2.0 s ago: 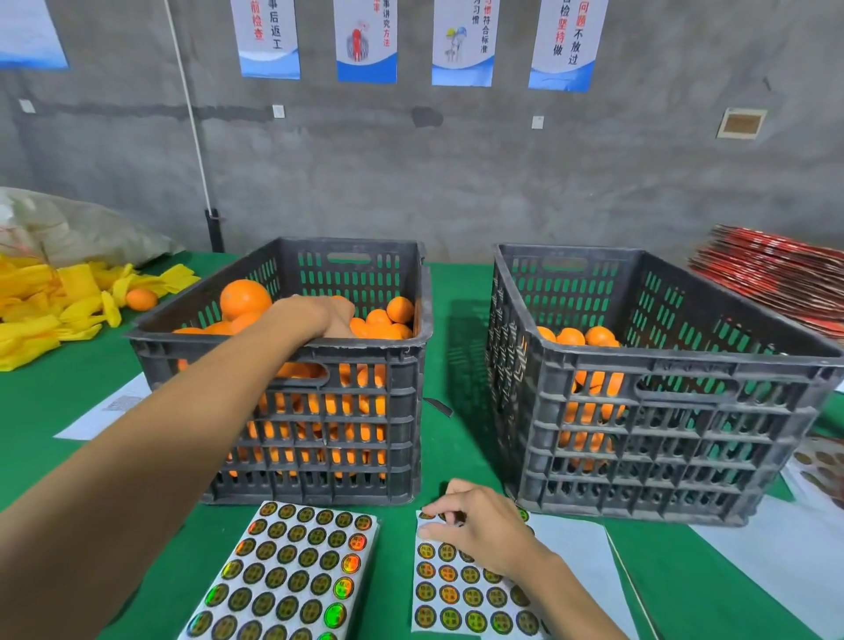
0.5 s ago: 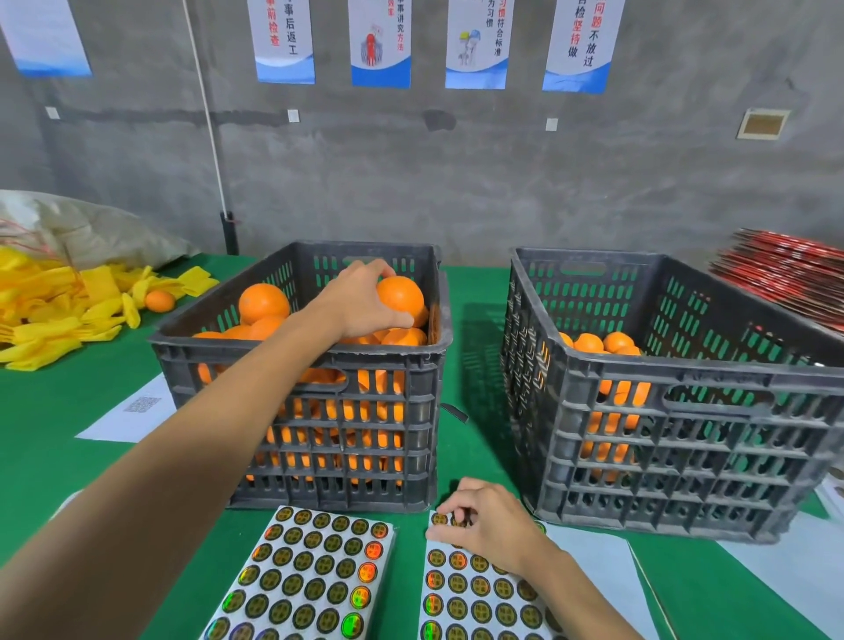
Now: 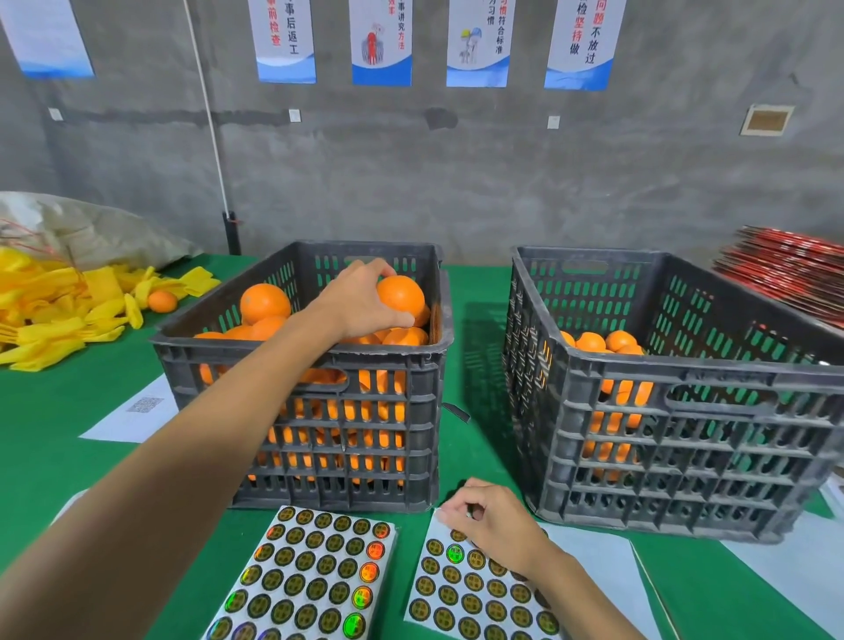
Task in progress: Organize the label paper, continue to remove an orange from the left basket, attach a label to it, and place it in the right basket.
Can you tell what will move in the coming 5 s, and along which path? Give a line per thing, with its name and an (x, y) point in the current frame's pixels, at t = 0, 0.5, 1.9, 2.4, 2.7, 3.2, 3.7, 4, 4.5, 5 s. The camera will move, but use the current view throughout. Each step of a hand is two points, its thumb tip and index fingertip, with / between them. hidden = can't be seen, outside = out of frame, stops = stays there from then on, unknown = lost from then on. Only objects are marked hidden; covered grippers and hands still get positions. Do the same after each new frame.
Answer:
sheet of round stickers: (483, 581) (484, 576) (488, 565) (488, 565) (488, 565) (486, 575) (481, 574) (475, 554) stops
orange: (400, 298) (399, 296) (456, 269) hidden hidden hidden hidden hidden hidden hidden
orange: hidden hidden hidden hidden (361, 278) (398, 302) (398, 301) (405, 297) (431, 274) (469, 265)
left hand: (413, 323)/(396, 274) (415, 319)/(395, 272) (439, 303)/(434, 251) (295, 305)/(276, 287) (375, 281)/(375, 257) (414, 299)/(413, 279) (415, 296)/(412, 275) (423, 288)/(412, 267) (448, 269)/(435, 242) (445, 266)/(457, 251)
right hand: (439, 510)/(440, 517) (429, 523)/(439, 504) (438, 269)/(484, 241) (542, 291)/(543, 255) (484, 342)/(479, 334) (447, 532)/(455, 505) (462, 506)/(467, 519) (484, 431)/(480, 449) (467, 261)/(468, 272) (460, 275)/(494, 228)

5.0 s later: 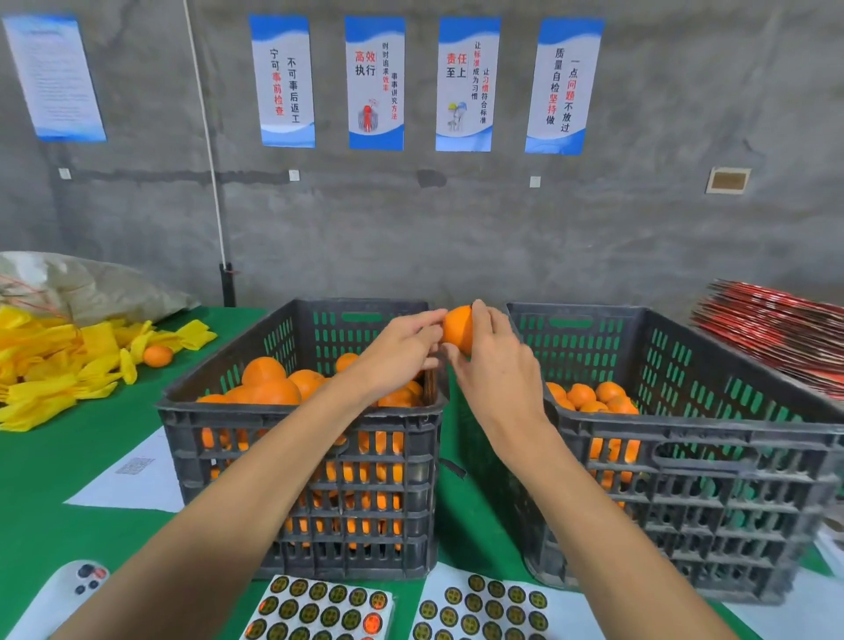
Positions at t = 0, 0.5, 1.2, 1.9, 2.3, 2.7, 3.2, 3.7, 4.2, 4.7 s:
sheet of round stickers: (483, 612) (483, 612) outside outside (470, 637) stops
left hand: (440, 330)/(450, 315) (296, 385)/(302, 366) (457, 345)/(445, 320) (453, 346)/(439, 319) (453, 339)/(438, 314) (441, 319)/(433, 312) (430, 307)/(435, 321) (405, 405)/(420, 374) (392, 402)/(388, 385) (434, 382)/(397, 361)
right hand: (454, 339)/(484, 296) (531, 359)/(521, 319) (461, 587)/(456, 586) (448, 581)/(444, 580) (483, 486)/(476, 501) (471, 339)/(470, 336) (438, 357)/(474, 315) (535, 370)/(531, 323) (505, 395)/(490, 372) (479, 515)/(469, 512)

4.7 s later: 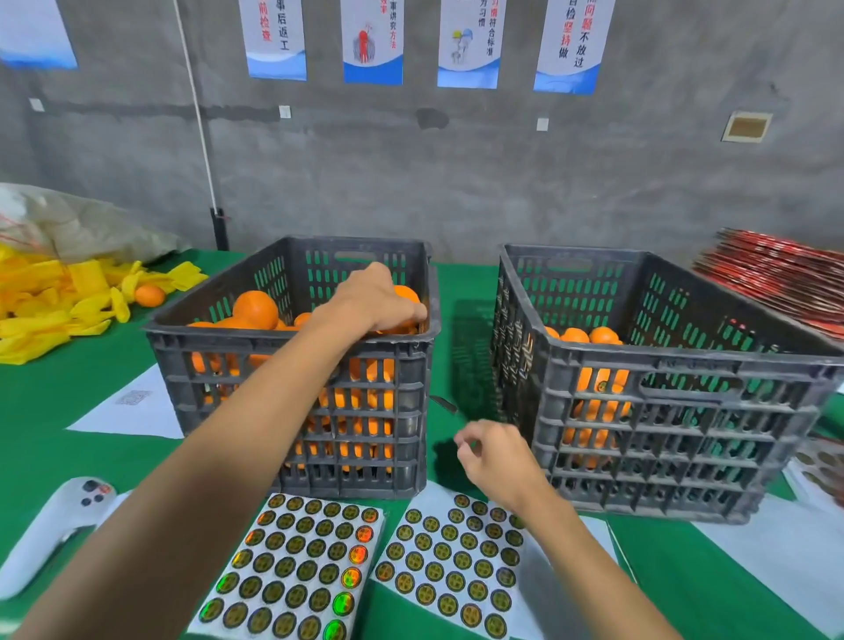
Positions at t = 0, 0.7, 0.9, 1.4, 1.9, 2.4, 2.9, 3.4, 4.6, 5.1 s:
orange: (401, 303) (398, 309) (398, 307) (397, 306) (397, 305) (411, 288) (434, 276) (547, 256) hidden hidden
round sticker: hidden hidden hidden hidden (462, 495) (462, 299) (435, 274) hidden hidden hidden
left hand: (426, 314)/(390, 295) (422, 323)/(403, 288) (422, 321)/(400, 285) (422, 318)/(399, 281) (422, 316)/(398, 281) (441, 303)/(404, 264) (435, 310)/(429, 246) (398, 328)/(403, 310) (412, 343)/(389, 341) (411, 339)/(391, 336)
right hand: (467, 442)/(458, 440) (451, 500)/(461, 496) (447, 510)/(456, 494) (454, 498)/(456, 506) (467, 485)/(464, 496) (470, 295)/(473, 306) (437, 269)/(463, 261) (542, 272)/(562, 239) (450, 533)/(448, 513) (448, 528)/(448, 507)

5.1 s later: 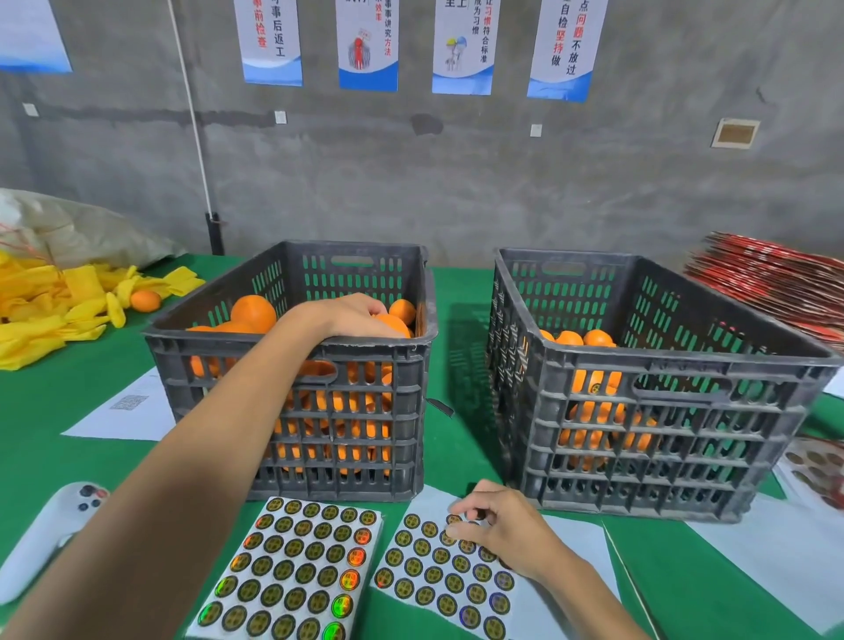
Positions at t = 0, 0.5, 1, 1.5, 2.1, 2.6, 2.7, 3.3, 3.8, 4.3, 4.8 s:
orange: (389, 329) (391, 321) (417, 268) (425, 249) (587, 294) hidden hidden hidden hidden hidden hidden
round sticker: hidden (466, 488) (465, 268) (455, 241) hidden hidden hidden hidden hidden hidden hidden
left hand: (408, 342)/(388, 339) (409, 333)/(392, 326) (439, 294)/(423, 241) (448, 280)/(426, 217) (346, 340)/(325, 335) (342, 362)/(324, 341) (339, 357)/(321, 337) (379, 318)/(345, 300) (376, 318)/(345, 300) (374, 315)/(346, 298) (375, 309)/(347, 290)
right hand: (446, 529)/(446, 509) (472, 481)/(469, 492) (476, 264)/(478, 270) (452, 242)/(443, 266) (549, 296)/(549, 238) (480, 346)/(467, 326) (473, 374)/(458, 360) (458, 511)/(484, 507) (473, 498)/(487, 511) (473, 500)/(490, 515) (498, 484)/(496, 500)

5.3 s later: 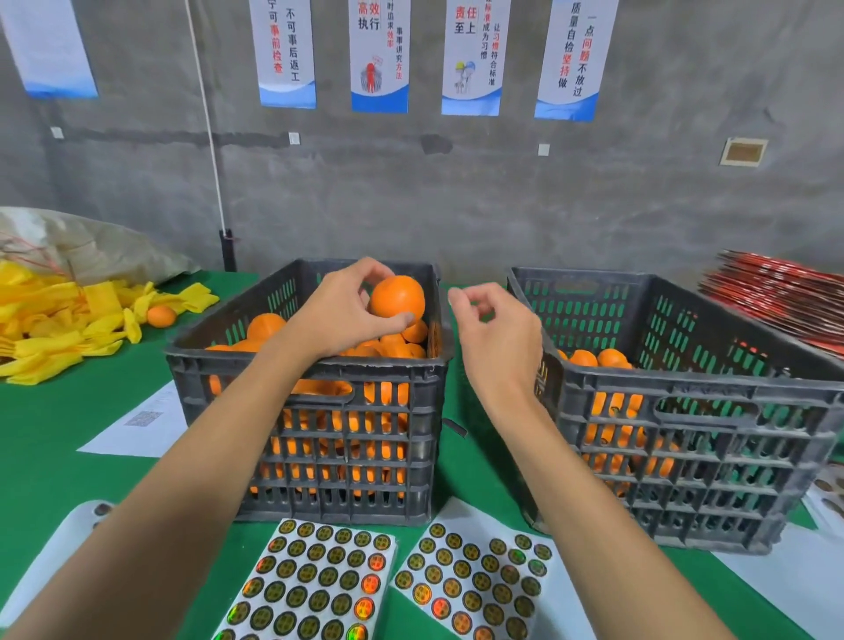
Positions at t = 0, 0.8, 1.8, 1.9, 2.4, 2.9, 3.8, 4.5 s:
orange: (397, 300) (418, 278) (676, 413) (676, 413) hidden hidden hidden hidden
orange: hidden hidden hidden hidden hidden hidden (404, 347) (410, 313)
left hand: (412, 319)/(395, 280) (398, 305)/(407, 257) (359, 358)/(352, 353) (383, 341)/(371, 341) (410, 346)/(398, 346) (416, 342)/(408, 341) (418, 328)/(408, 330) (415, 275)/(402, 293)
right hand: (460, 289)/(457, 306) (401, 289)/(444, 262) (514, 337)/(502, 326) (490, 382)/(477, 375) (496, 558)/(500, 553) (490, 554)/(488, 535) (508, 454)/(504, 463) (427, 301)/(429, 304)

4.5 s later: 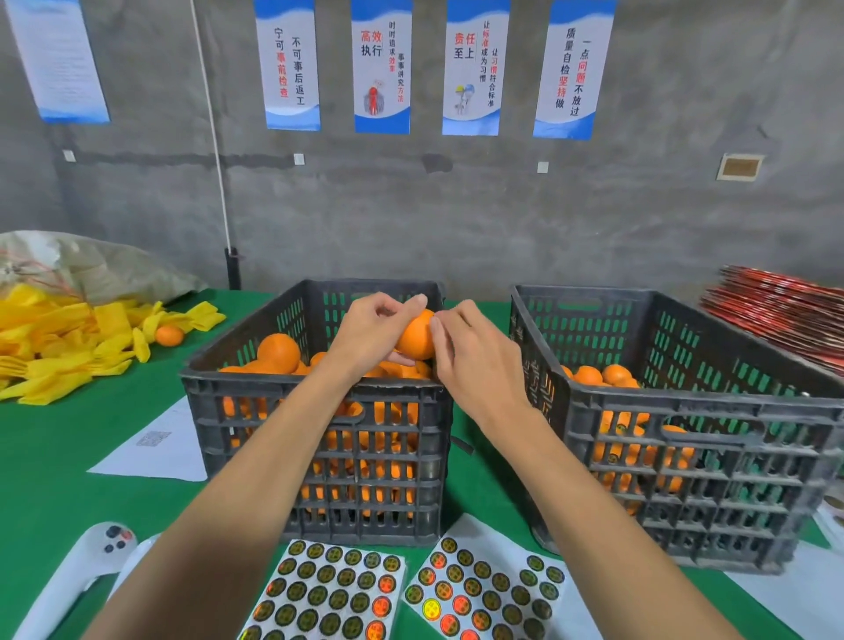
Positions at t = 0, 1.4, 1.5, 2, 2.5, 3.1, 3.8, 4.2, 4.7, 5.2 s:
sheet of round stickers: (485, 587) (483, 602) (480, 600) (467, 599) (467, 600) (476, 599) (481, 594) (485, 589) (507, 593) (484, 620)
left hand: (423, 297)/(410, 314) (446, 379)/(391, 383) (448, 384)/(394, 386) (437, 375)/(387, 375) (429, 371)/(383, 361) (429, 373)/(385, 366) stops
right hand: (435, 323)/(437, 325) (522, 551)/(509, 536) (528, 569)/(519, 563) (498, 573)/(484, 551) (498, 557)/(491, 560) (494, 557)/(490, 555) (488, 554)/(514, 573) (497, 555)/(502, 576) (499, 551)/(506, 572) (505, 557)/(503, 573)

